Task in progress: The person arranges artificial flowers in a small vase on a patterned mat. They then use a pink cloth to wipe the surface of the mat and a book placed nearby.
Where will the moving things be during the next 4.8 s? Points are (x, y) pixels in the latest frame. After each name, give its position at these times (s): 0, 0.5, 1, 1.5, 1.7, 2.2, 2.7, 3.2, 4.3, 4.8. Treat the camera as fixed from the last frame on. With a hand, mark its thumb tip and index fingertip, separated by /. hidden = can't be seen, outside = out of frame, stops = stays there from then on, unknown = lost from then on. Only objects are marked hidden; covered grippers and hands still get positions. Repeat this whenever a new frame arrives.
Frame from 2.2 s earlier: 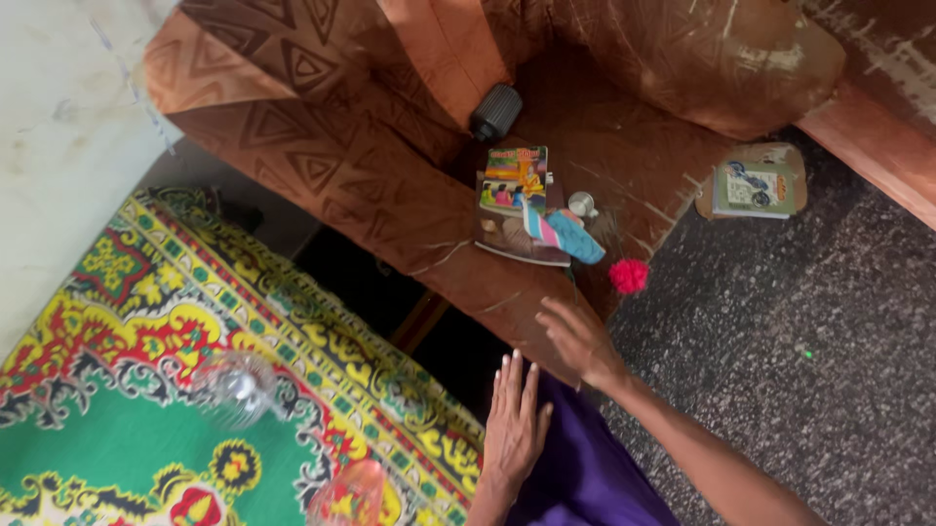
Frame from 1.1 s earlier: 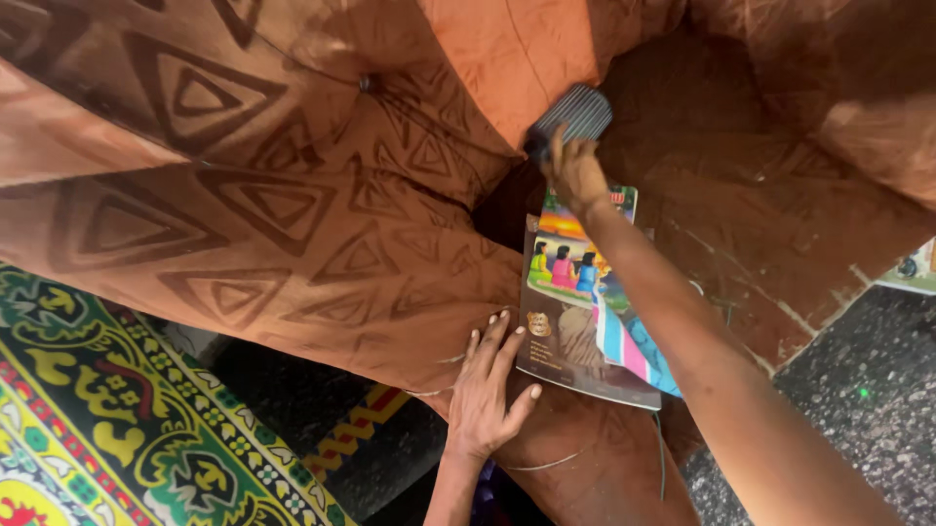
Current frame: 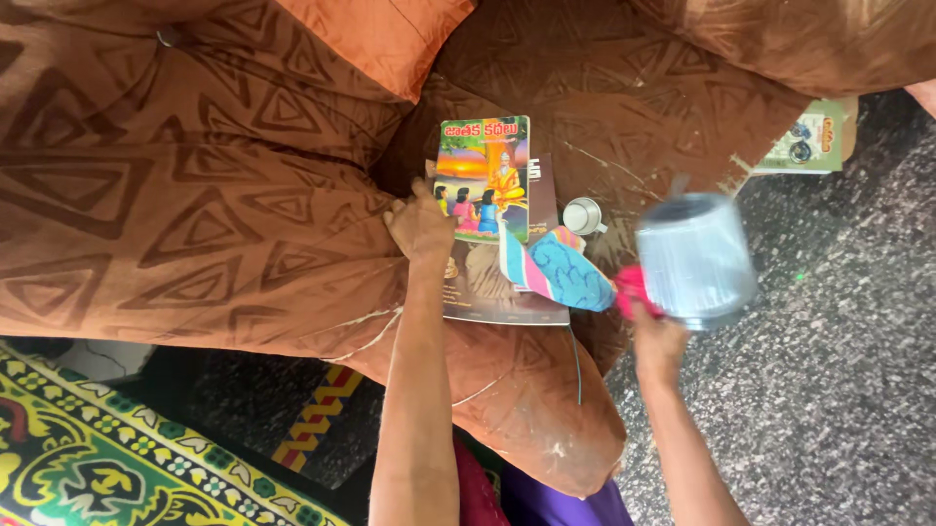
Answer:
ribbed grey vase: (696, 260) (654, 287) (548, 307) (487, 285) (489, 337) outside outside outside outside outside
stack of two books: (494, 222) (477, 285) (428, 497) (425, 510) outside outside hidden outside outside outside
blue striped cloth: (556, 272) (589, 314) (673, 389) (600, 351) (526, 406) outside hidden hidden hidden outside
red artificial flower: (633, 292) (546, 256) hidden hidden hidden hidden hidden hidden hidden outside
orange artificial flower: hidden (557, 285) hidden hidden hidden outside outside outside outside outside
left hand: (458, 221)/(414, 182) (446, 306)/(423, 280) outside outside outside outside unknown
right hand: (627, 295)/(643, 282) (619, 326)/(634, 309) (589, 380)/(596, 336) (541, 336)/(522, 305) (539, 404)/(530, 359) outside outside outside outside outside

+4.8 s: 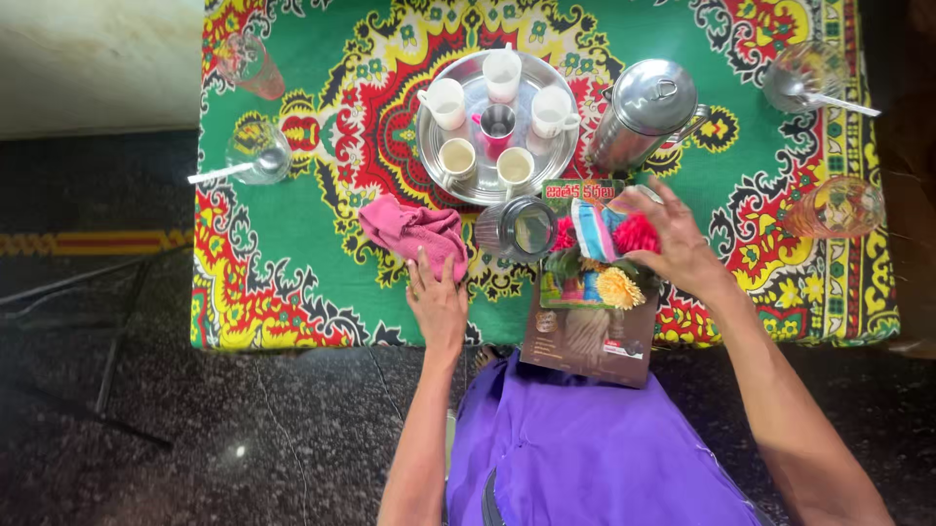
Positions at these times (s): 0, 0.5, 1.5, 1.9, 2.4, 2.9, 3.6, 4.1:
blue striped cloth: (603, 229) (623, 220) stops
pink cloth: (415, 237) (425, 247) (467, 273) (398, 256) (387, 242) (402, 256) (374, 251) (368, 231)
red artificial flower: (635, 234) (670, 160) stops
left hand: (460, 292)/(447, 260) (419, 285)/(412, 264) (446, 288)/(439, 267) (370, 255)/(399, 255) (293, 244)/(300, 241) (384, 237)/(391, 236) (305, 219)/(316, 214) (369, 248)/(372, 223)
right hand: (628, 260)/(629, 193) (592, 286)/(593, 262) (480, 273)/(493, 248) (395, 312)/(367, 228) (388, 221)/(389, 223) (423, 245)/(413, 239) (405, 262)/(402, 228) (362, 246)/(366, 214)

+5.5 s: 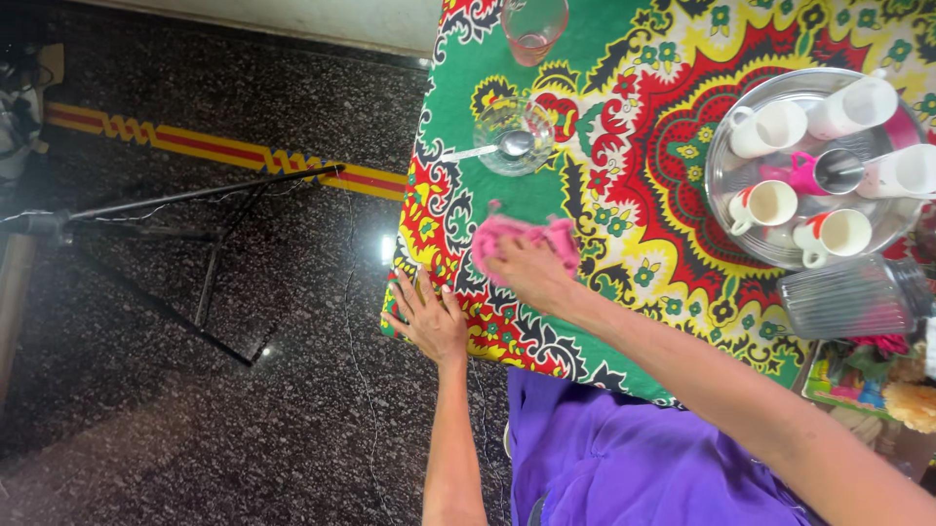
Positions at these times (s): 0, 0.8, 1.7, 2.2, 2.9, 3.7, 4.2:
ribbed grey vase: (851, 300) (851, 300) (851, 300) (851, 300) (851, 300) (925, 279) (839, 306)
pink cloth: (525, 250) (507, 310) (645, 356) (695, 338) (709, 311) (778, 380) (778, 380)
left hand: (444, 286)/(418, 267) (417, 303)/(395, 286) (588, 293)/(592, 260) (607, 289)/(619, 260) (613, 290)/(626, 260) outside (848, 347)/(860, 316)
right hand: (512, 273)/(488, 250) (502, 358)/(478, 346) (652, 391)/(614, 377) (693, 371)/(664, 344) (690, 342)/(674, 321) outside outside

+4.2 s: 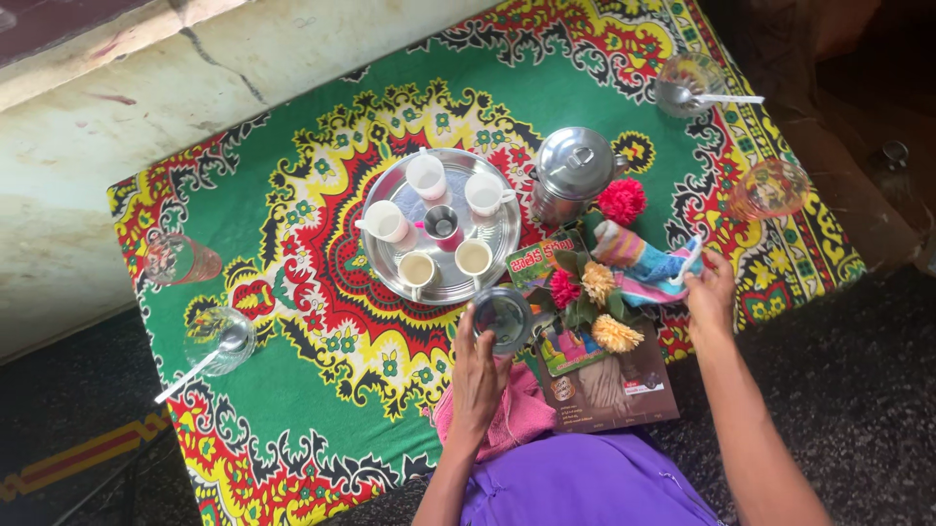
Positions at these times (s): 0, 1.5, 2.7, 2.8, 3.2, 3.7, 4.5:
red artificial flower: (563, 288) (521, 274) (470, 308) (467, 308) (457, 300) (470, 298) (496, 297)
orange artificial flower: (597, 281) (544, 291) (454, 269) (449, 267) (483, 284) (509, 301) (524, 303)
left hand: (510, 351)/(491, 330) (515, 323)/(508, 309) (484, 318)/(475, 303) (483, 311)/(471, 294) (495, 329)/(483, 302) (500, 334)/(506, 323) (490, 313)/(500, 336)
right hand: (688, 272)/(709, 249) (559, 313)/(547, 294) (564, 279)/(561, 266) (535, 320)/(529, 311) (511, 336)/(514, 316) (530, 329)/(520, 312) (546, 313)/(545, 298)

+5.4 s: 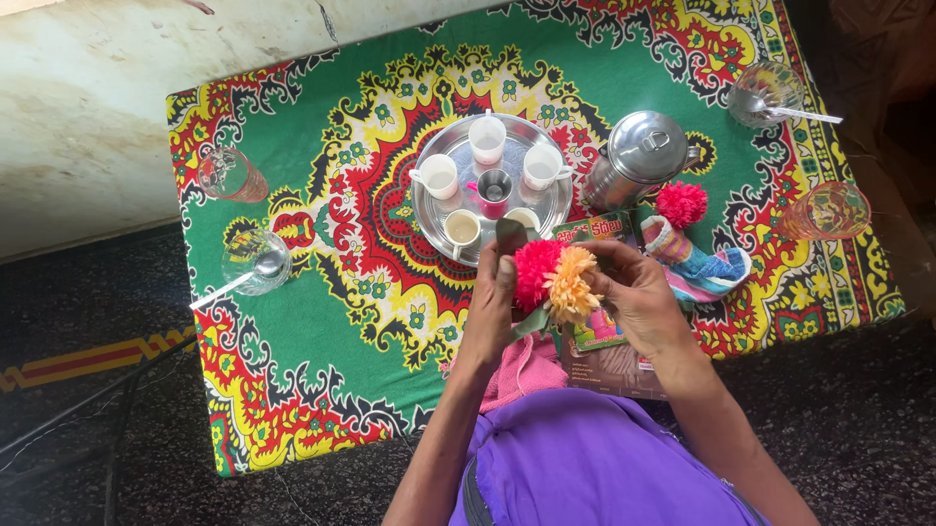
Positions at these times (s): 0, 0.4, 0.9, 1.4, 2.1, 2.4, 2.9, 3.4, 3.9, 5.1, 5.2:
red artificial flower: (682, 203) (682, 203) (682, 203) (682, 203) (682, 203) (682, 203) (682, 203) (682, 203) (682, 211) (613, 281) (597, 285)
red artificial flower: (537, 272) (518, 273) (507, 269) (492, 276) (517, 276) (528, 277) (536, 285) (547, 288) (545, 287) (544, 294) (543, 294)
orange artificial flower: (572, 283) (546, 295) (529, 291) (493, 306) (520, 306) (541, 305) (558, 311) (568, 309) (568, 305) (569, 312) (566, 316)
orange artificial flower: hidden hidden (638, 316) (662, 283) (619, 275) (584, 276) (579, 271) (561, 260) (552, 254) stops
left hand: (511, 259)/(511, 235) (527, 273)/(514, 245) (500, 271)/(486, 250) (466, 280)/(485, 267) (497, 270)/(511, 253) (516, 279)/(522, 251) (535, 284)/(522, 242) (540, 299)/(558, 251) (546, 293)/(540, 267) (541, 298)/(539, 276) (545, 297)/(538, 277)
right hand: (592, 276)/(582, 250) (570, 290)/(562, 264) (640, 337)/(640, 295) (678, 287)/(677, 262) (636, 269)/(625, 246) (596, 268)/(593, 245) (588, 264)/(588, 239) (572, 254)/(572, 234) (673, 221)/(698, 199) (617, 311)/(617, 283) (606, 305)/(598, 287)

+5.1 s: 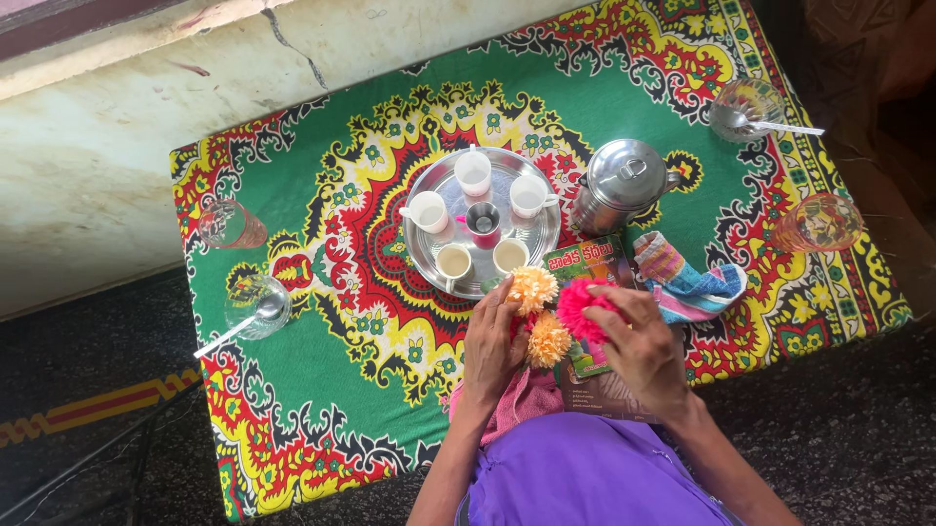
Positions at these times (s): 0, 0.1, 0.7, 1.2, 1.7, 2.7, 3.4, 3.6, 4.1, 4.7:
red artificial flower: (584, 308) (568, 313) (558, 316) hidden hidden (577, 315) (568, 303) (564, 301) (555, 283) (472, 87)
red artificial flower: (522, 323) (521, 323) (517, 327) (520, 331) (519, 334) (517, 340) (518, 333) (515, 340) (509, 336) (432, 145)
orange artificial flower: (547, 339) (544, 343) (540, 347) (541, 342) (546, 343) (545, 351) (547, 340) (546, 345) (542, 336) (464, 137)
orange artificial flower: (531, 289) (529, 289) (527, 288) (523, 299) (535, 314) (535, 301) (528, 295) (520, 302) (512, 288) (431, 101)
left hand: (521, 327)/(516, 305) (524, 326)/(515, 306) (531, 325)/(514, 301) (539, 360)/(516, 295) (522, 347)/(524, 307) (474, 332)/(466, 293) (514, 361)/(497, 328) (508, 373)/(493, 341) (454, 374)/(446, 341) (409, 196)/(400, 161)
right hand: (592, 336)/(588, 309) (582, 331)/(570, 314) (588, 339)/(554, 301) (528, 306)/(516, 284) (538, 278)/(536, 259) (595, 281)/(571, 271) (557, 355)/(565, 314) (550, 359)/(544, 340) (543, 350)/(541, 334) (471, 182)/(470, 161)

